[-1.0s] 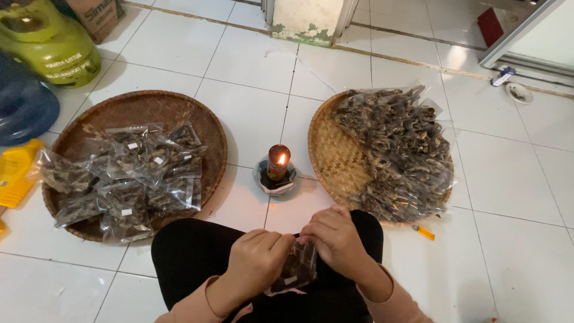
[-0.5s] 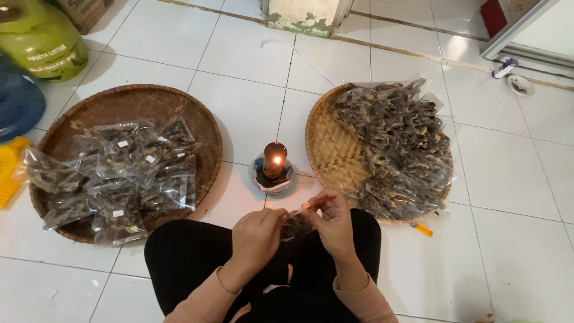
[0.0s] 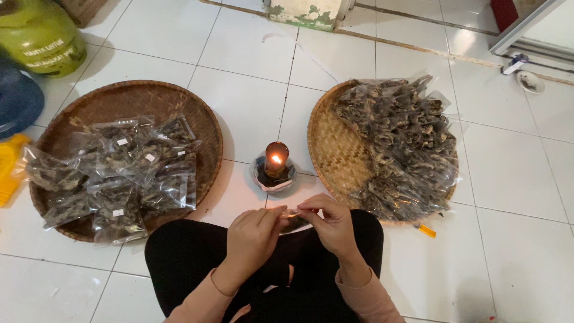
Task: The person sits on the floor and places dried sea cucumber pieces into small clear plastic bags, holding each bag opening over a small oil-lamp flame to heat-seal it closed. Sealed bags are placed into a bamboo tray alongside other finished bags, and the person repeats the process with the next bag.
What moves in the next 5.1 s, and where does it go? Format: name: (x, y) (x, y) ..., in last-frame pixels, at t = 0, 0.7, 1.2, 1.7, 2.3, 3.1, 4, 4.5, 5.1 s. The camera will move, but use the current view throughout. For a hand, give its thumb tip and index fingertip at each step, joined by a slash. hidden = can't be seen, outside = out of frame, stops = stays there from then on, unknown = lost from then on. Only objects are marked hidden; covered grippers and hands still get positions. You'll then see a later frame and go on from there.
small clear plastic bag of dried sea cucumber: (293, 223) (297, 228) (298, 232) (295, 225) (284, 223) (279, 205) (277, 198) (281, 195) (283, 192)
left hand: (287, 223)/(284, 209) (287, 229)/(297, 210) (295, 232)/(299, 213) (291, 211)/(290, 208) (279, 195)/(278, 196) (274, 177)/(271, 179) (267, 177)/(264, 178) (272, 174)/(269, 177) (273, 173)/(270, 176)
right hand: (300, 213)/(300, 206) (307, 222)/(306, 210) (309, 223)/(309, 217) (303, 206)/(301, 205) (290, 193)/(286, 192) (278, 168)/(276, 171) (279, 166)/(276, 168) (283, 163)/(281, 165) (288, 161)/(286, 162)

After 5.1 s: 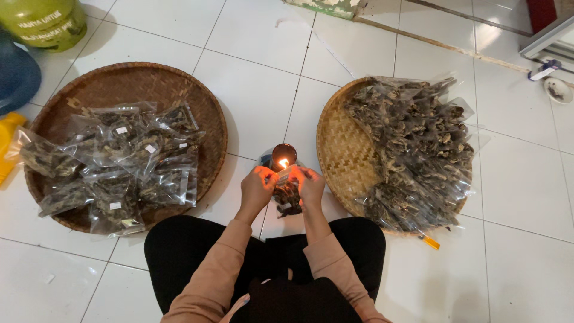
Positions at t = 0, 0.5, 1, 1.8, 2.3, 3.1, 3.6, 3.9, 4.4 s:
right hand: (294, 162)/(292, 163) (298, 158)/(296, 161) (300, 159)/(299, 161) (294, 160)/(291, 162) (298, 156)/(295, 157) (304, 156)/(301, 156) (309, 155)/(306, 156) (308, 160)/(306, 160) (302, 159)/(299, 159)

